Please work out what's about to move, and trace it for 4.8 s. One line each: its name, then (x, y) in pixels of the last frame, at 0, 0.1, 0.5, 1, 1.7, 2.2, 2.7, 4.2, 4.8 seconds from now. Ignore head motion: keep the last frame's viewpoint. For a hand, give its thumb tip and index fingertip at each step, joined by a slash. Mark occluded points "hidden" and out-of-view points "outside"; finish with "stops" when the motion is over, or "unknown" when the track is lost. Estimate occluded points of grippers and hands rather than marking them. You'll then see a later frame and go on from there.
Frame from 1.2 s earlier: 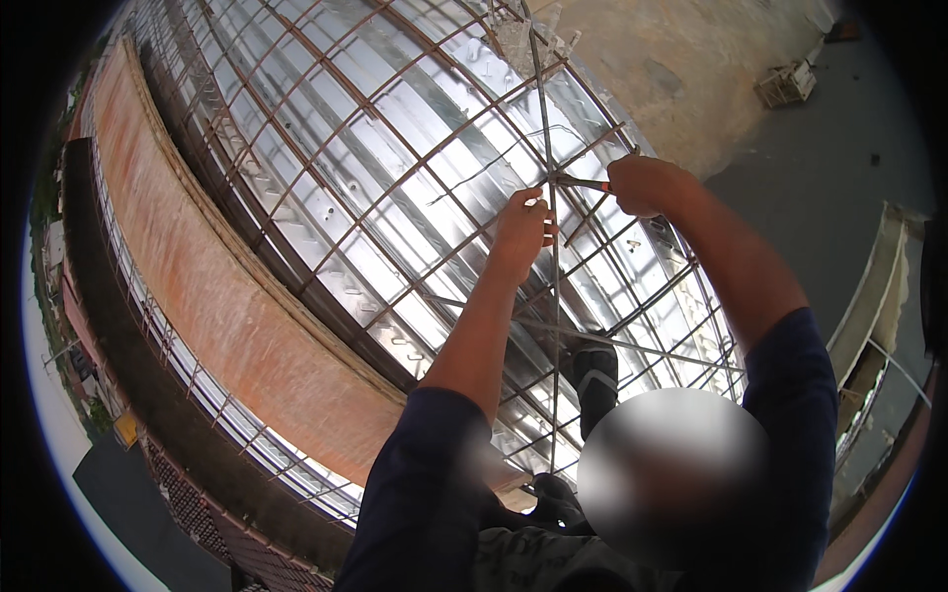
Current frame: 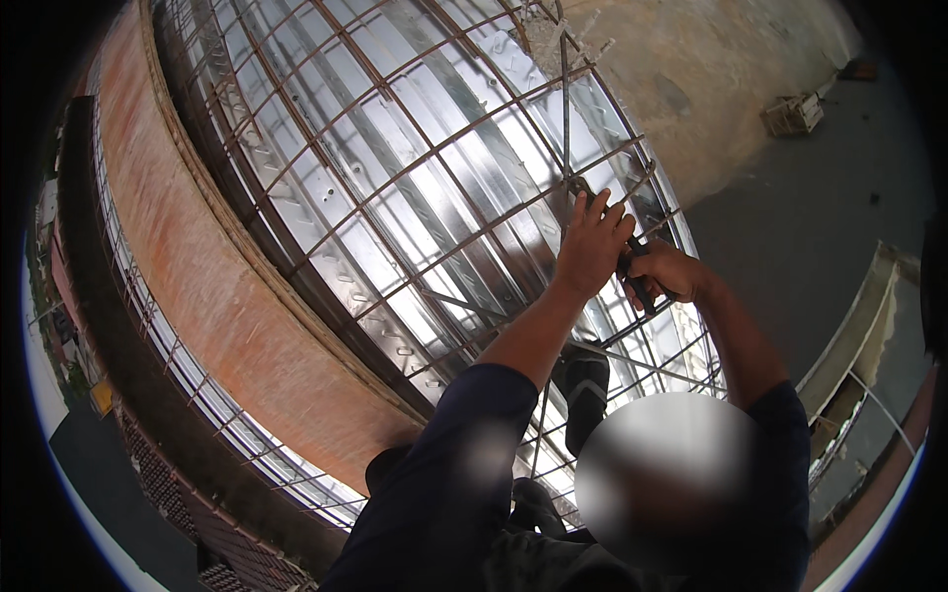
steel pincers with black and orange handles: (616, 249) (617, 233) (632, 204) (635, 218) (637, 202) (634, 207) (639, 200) (560, 298) (549, 410)
left hand: (618, 239)/(630, 219) (620, 232)/(628, 220) (634, 215)/(645, 193) (641, 222)/(646, 212) (650, 214)/(653, 200) (647, 219)/(651, 204) (649, 210)/(655, 189) (359, 384)/(288, 375) (356, 376)/(292, 365)
right hand: (631, 271)/(629, 281) (637, 267)/(639, 275) (673, 231)/(680, 227) (659, 261)/(670, 244) (671, 238)/(686, 244) (674, 245)/(680, 248) (680, 225)/(690, 212) (602, 329)/(598, 325) (602, 462)/(601, 445)

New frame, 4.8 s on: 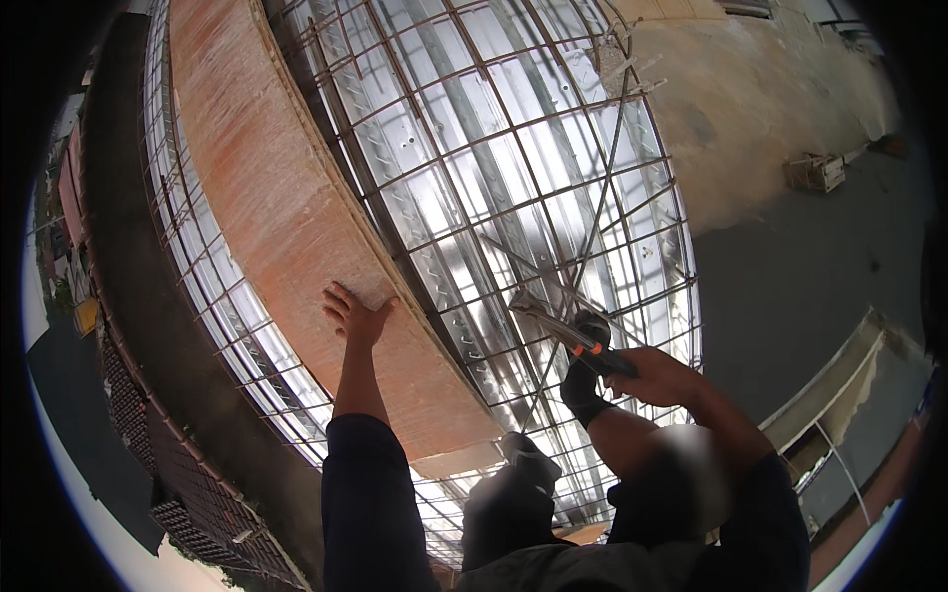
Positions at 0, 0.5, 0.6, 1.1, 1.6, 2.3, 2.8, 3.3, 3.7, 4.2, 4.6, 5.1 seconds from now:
steel pincers with black and orange handles: (575, 340) (678, 445) (698, 472) hidden (858, 299) (823, 260) (869, 142) (332, 488) (317, 25) outside hidden (152, 50)
left hand: (392, 305)/(332, 285) (685, 504)/(673, 479) (691, 537)/(675, 519) unknown
right hand: (611, 385)/(608, 378) (688, 504)/(681, 500) (708, 534)/(700, 526) unknown

